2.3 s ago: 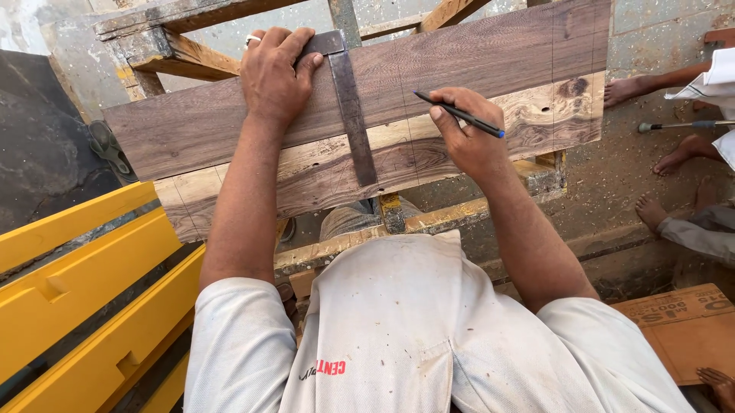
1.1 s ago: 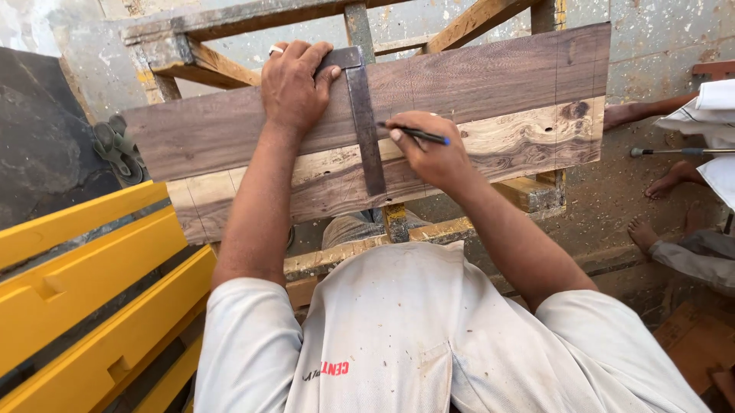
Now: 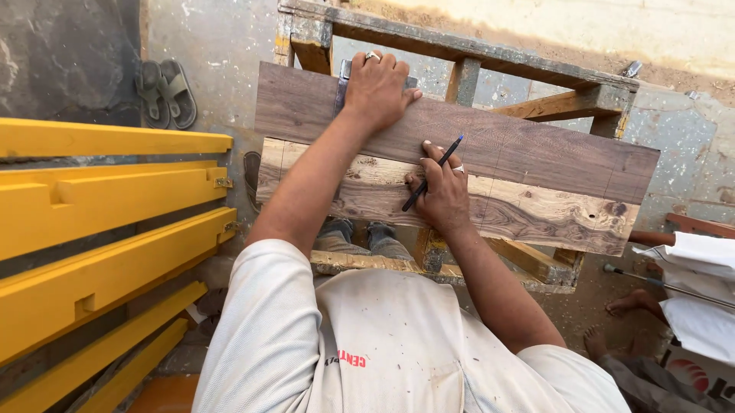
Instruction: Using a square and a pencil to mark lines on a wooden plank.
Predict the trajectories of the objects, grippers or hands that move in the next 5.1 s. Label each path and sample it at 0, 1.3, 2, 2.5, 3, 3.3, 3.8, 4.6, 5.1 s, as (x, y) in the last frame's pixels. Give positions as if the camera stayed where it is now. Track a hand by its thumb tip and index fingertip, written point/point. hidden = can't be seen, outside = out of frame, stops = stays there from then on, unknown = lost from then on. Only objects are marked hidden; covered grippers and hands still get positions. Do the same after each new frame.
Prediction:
metal try square: (343, 86) (356, 114) (355, 135) (352, 143) (349, 143) (351, 112) (329, 105) (321, 105) (322, 107)
black pen with blue end: (433, 173) (389, 77) (326, 96) (324, 95) (334, 114) (335, 43) (338, 59) (318, 69) (293, 86)
left hand: (421, 92)/(402, 74) (429, 69)/(406, 54) (420, 76)/(395, 72) (421, 88)/(393, 68) (415, 82)/(398, 54) (419, 69)/(407, 61) (385, 67)/(380, 49) (385, 68)/(371, 45) (377, 53)/(365, 63)
right hand: (408, 179)/(425, 164) (363, 88)/(369, 91) (313, 120)/(321, 114) (313, 121)/(321, 114) (321, 109)/(327, 109) (323, 58)/(327, 56) (312, 72)/(322, 66) (297, 83)/(300, 75) (279, 110)/(285, 100)

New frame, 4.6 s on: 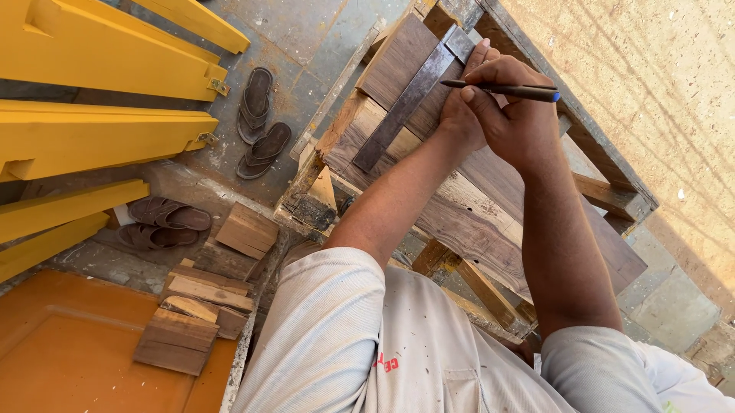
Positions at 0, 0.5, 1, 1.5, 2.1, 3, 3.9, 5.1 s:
metal try square: (413, 92) (415, 96) (400, 125) (416, 97) (419, 87) (662, 267) (705, 292) (441, 185)
black pen with blue end: (501, 89) (454, 84) (435, 84) (476, 20) (592, 147) (638, 277) (686, 310) (545, 242)
dark brown wooden plank: (496, 170) (496, 170) (496, 170) (496, 170) (496, 170) (538, 180) (557, 211) (541, 270)
left hand: (503, 99)/(502, 67) (505, 79)/(488, 82) (508, 83)/(494, 76) (504, 95)/(497, 76) (519, 91)/(511, 81) (478, 63)/(459, 31) (493, 7)/(432, 36) (533, 168)/(540, 137)
right hand: (464, 87)/(475, 82) (422, 98)/(430, 91) (406, 101)/(412, 93) (441, 41)/(447, 41) (574, 128)/(571, 117) (640, 261)/(642, 267) (680, 294)/(682, 302) (503, 239)/(524, 231)

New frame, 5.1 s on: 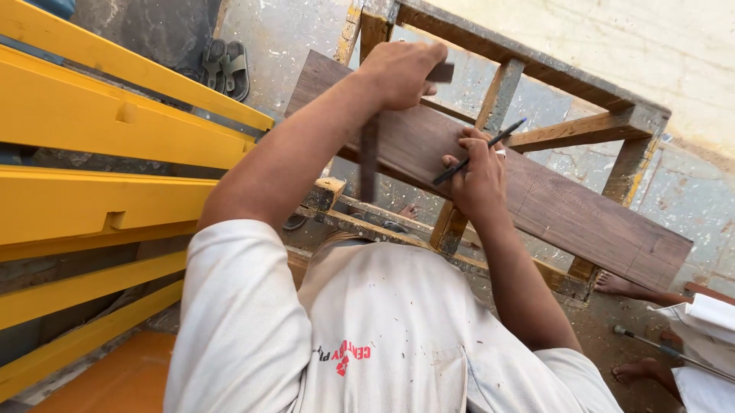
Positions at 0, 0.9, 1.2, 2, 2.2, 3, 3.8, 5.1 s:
metal try square: (371, 132) (381, 126) (380, 127) (363, 156) (377, 133) (360, 113) (356, 114) (316, 156)
black pen with blue end: (480, 151) (511, 140) (493, 106) (357, 138) (385, 55) (384, 58) (362, 24) (708, 258)
dark brown wooden plank: (477, 172) (419, 164) (419, 164) (419, 164) (419, 164) (419, 164) (419, 164) (508, 171)
left hand: (438, 89)/(434, 63) (459, 113)/(441, 93) (457, 114)/(439, 92) (443, 117)/(432, 77) (456, 105)/(438, 72) (438, 100)/(424, 78) (429, 88)/(418, 52) (352, 58)/(323, 65)
right hand: (441, 161)/(457, 149) (488, 132)/(497, 124) (492, 99)/(485, 81) (350, 111)/(355, 114) (354, 67)/(366, 67) (357, 68)/(370, 62) (339, 54)/(351, 54) (707, 236)/(697, 260)

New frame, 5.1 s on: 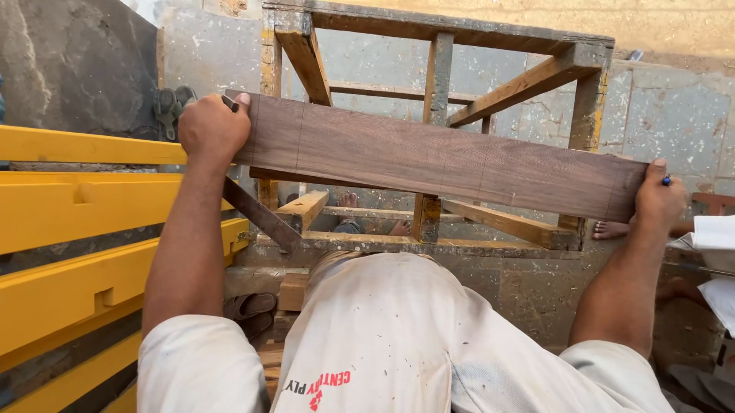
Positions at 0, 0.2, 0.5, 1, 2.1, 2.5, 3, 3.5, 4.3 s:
metal try square: (247, 204) (241, 202) (226, 207) (156, 151) (273, 119) (275, 107) (285, 145) (265, 125) (222, 116)
black pen with blue end: (666, 180) (696, 191) (681, 208) (656, 171) (410, 148) (307, 116) (248, 104) (243, 108) (216, 112)
dark brown wooden plank: (442, 158) (445, 148) (443, 156) (422, 156) stops
left hand: (247, 101)/(224, 116) (216, 97)/(211, 115) (198, 121)/(201, 125) (41, 115)/outside (341, 193)/(338, 173) (339, 182)/(342, 166) (338, 183)/(345, 167) (327, 188)/(326, 177) (296, 195)/(296, 177)
right hand: (658, 160)/(657, 184) (707, 168)/(683, 184) (681, 179)/(678, 192) (650, 150)/(650, 139) (387, 148)/(388, 127) (279, 137)/(288, 127) (237, 132)/(251, 129) (216, 133)/(231, 127) (197, 141)/(210, 134)

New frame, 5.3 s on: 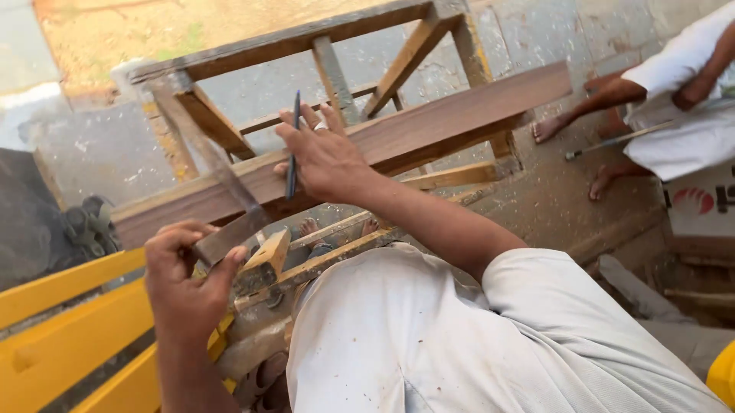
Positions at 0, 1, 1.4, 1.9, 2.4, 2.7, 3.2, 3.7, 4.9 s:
metal try square: (235, 193) (373, 105) (368, 107) (369, 105) (364, 106) (388, 102) (395, 99) (400, 101) (486, 84)
black pen with blue end: (293, 145) (509, 114) (451, 126) (423, 131) (431, 143) (501, 128) (462, 116) (453, 118) (588, 142)
left hand: (241, 250)/(194, 233) (363, 182)/(357, 159) (355, 186)/(350, 162) (355, 185)/(352, 161) (347, 184)/(346, 158) (372, 175)/(370, 150) (384, 172)/(379, 147) (383, 175)/(381, 149) (465, 154)/(466, 127)
right hand: (274, 159)/(276, 123) (497, 103)/(496, 93) (429, 121)/(425, 105) (402, 124)/(401, 115) (405, 132)/(402, 130) (469, 117)/(467, 112) (440, 108)/(438, 103) (431, 132)/(429, 133) (565, 126)/(565, 122)

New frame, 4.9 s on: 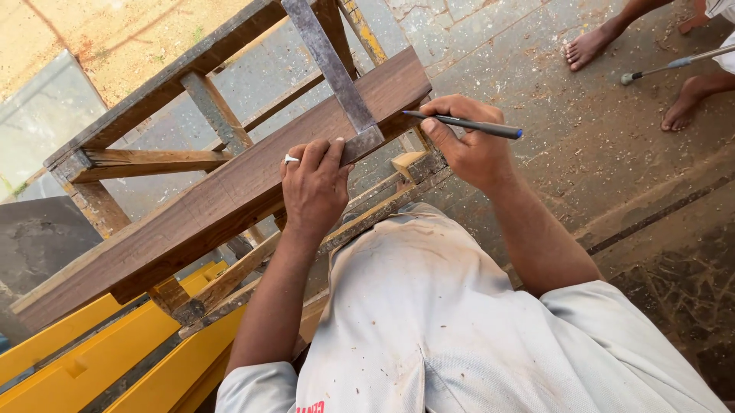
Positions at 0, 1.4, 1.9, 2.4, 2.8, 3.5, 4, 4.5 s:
metal try square: (342, 86) (345, 80) (369, 68) (374, 69) (369, 59) outside (2, 273) (60, 332)
black pen with blue end: (464, 124) (458, 97) (442, 73) (448, 89) (449, 98) (454, 44) (496, 13) (499, 79)
dark brown wooden plank: (241, 184) (241, 184) (241, 184) (241, 184) (241, 184) (252, 185) (230, 191) (253, 201)
left hand: (351, 168)/(337, 142) (358, 165)/(344, 138) (380, 151)/(365, 123) (382, 151)/(368, 124) (379, 147)/(365, 121) (49, 260)/(42, 275) (43, 279)/(36, 299) (76, 334)/(74, 337)
right hand: (427, 115)/(429, 109) (416, 112)/(416, 106) (412, 73)/(412, 63) (413, 89)/(413, 82) (418, 99)/(417, 93) (421, 39)/(459, 39) (472, 37)/(489, 28) (476, 80)/(487, 61)

